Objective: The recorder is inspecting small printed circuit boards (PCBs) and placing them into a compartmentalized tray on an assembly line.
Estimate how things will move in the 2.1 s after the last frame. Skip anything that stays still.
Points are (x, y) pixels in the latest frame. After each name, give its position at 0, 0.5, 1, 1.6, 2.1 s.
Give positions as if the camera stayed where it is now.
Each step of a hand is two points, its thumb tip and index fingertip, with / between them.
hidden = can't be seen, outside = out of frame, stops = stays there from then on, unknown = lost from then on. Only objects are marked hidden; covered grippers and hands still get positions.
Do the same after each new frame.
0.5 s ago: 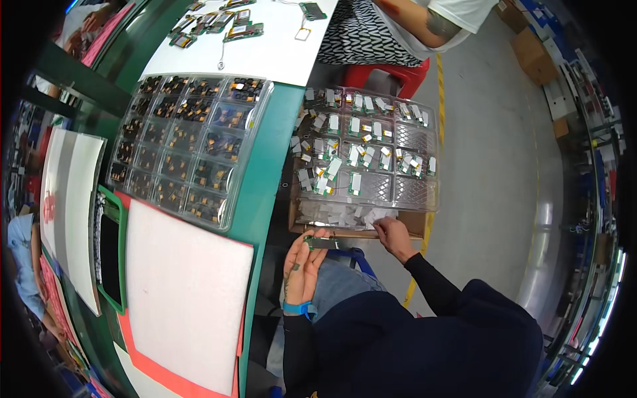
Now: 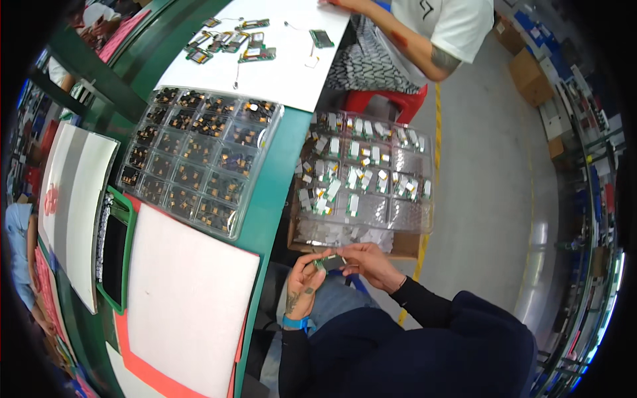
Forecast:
dark green circuit board with wired battery: (331, 263) (345, 84) (302, 62) hidden hidden
left hand: (322, 271)/(321, 251) (305, 261)/(313, 245) (306, 263)/(315, 249) (302, 258)/(313, 246) (301, 258)/(312, 245)
right hand: (343, 251)/(338, 252) (355, 58)/(351, 60) (291, 48)/(292, 46) (360, 199)/(363, 200) (368, 201)/(367, 206)

